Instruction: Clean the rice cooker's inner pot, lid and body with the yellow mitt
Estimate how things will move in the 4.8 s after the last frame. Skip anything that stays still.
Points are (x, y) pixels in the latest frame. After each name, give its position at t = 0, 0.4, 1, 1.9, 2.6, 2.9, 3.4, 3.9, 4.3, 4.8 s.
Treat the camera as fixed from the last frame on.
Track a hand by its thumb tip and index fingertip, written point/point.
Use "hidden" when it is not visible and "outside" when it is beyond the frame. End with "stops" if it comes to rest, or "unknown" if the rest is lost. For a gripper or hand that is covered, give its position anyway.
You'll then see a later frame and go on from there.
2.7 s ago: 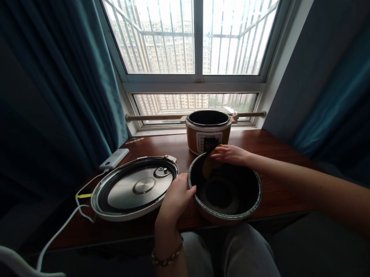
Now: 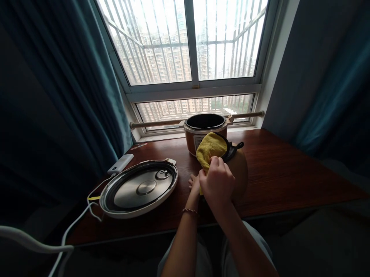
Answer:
gold inner pot: hidden hidden (224, 168) (220, 168) (225, 172) (227, 175) (227, 174) (226, 177) (225, 175) (228, 176)
yellow mitt with black trim: (213, 150) (210, 150) (266, 153) (239, 160) (228, 156) (247, 164) (246, 172) (241, 162) (231, 161) (245, 172)
right hand: (207, 170)/(209, 165) (206, 168)/(209, 165) (264, 161)/(261, 159) (237, 162)/(239, 152) (227, 168)/(223, 156) (251, 161)/(249, 155) (253, 163)/(248, 157) (241, 161)/(238, 152) (230, 168)/(225, 157) (249, 166)/(246, 155)

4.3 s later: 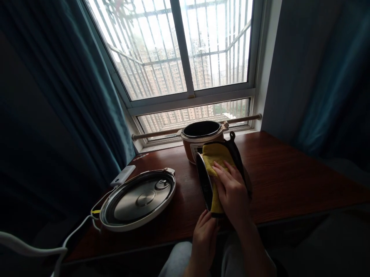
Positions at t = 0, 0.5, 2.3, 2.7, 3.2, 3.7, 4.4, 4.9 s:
gold inner pot: (220, 183) (221, 185) (219, 190) (215, 193) (217, 188) (222, 180) (222, 182) (220, 177)
yellow mitt with black trim: (220, 169) (236, 180) (235, 172) (221, 162) (210, 179) (216, 195) (219, 193) (216, 193)
left hand: (216, 226)/(223, 224) (210, 224)/(214, 209) (214, 219)/(211, 209) (211, 227)/(211, 234) unknown
right hand: (219, 176)/(214, 166) (239, 173)/(236, 163) (243, 181)/(234, 173) (233, 166)/(226, 157) (212, 195)/(206, 188) (229, 184)/(237, 169) (235, 180)/(228, 173) (235, 176)/(231, 170)

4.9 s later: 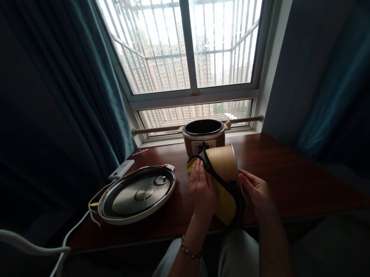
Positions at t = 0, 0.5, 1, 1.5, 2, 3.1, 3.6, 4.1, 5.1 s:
yellow mitt with black trim: (217, 191) (218, 190) (217, 192) (212, 190) (207, 188) (210, 192) (205, 194) (205, 191) (206, 186)
left hand: (209, 176)/(203, 161) (226, 196)/(221, 179) (212, 187)/(200, 173) (220, 192)/(210, 176) (219, 192)/(209, 177) (215, 192)/(202, 178) (208, 193)/(198, 178) (203, 192)/(201, 178) unknown
right hand: (238, 175)/(233, 169) (237, 171)/(233, 170) (242, 180)/(236, 177) (237, 176)/(233, 176) (234, 182)/(232, 187) (238, 182)/(233, 182) (236, 181)/(232, 186) (235, 185)/(234, 191) (239, 187)/(234, 182)

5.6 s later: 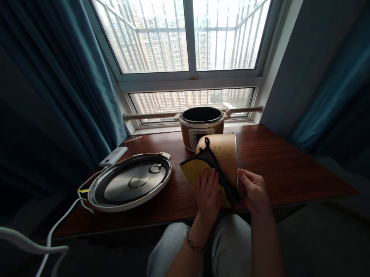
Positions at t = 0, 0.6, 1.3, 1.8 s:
yellow mitt with black trim: (205, 173) (207, 187) (206, 182) (205, 179)
left hand: (217, 189)/(219, 175) (203, 181)/(199, 168) (203, 183)/(200, 169) (215, 190)/(215, 175)
right hand: (237, 171)/(235, 177) (241, 174)/(237, 175) (252, 171)/(243, 170) (238, 173)/(234, 177)

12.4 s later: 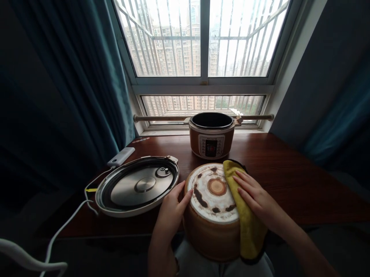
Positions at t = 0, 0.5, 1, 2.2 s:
gold inner pot: (214, 209) (217, 212) (219, 210) (222, 206)
yellow mitt with black trim: (246, 209) (214, 198) (229, 177) (216, 210)
right hand: (238, 190)/(231, 177) (194, 183)/(189, 172) (215, 159)/(219, 168) (197, 234)/(197, 208)

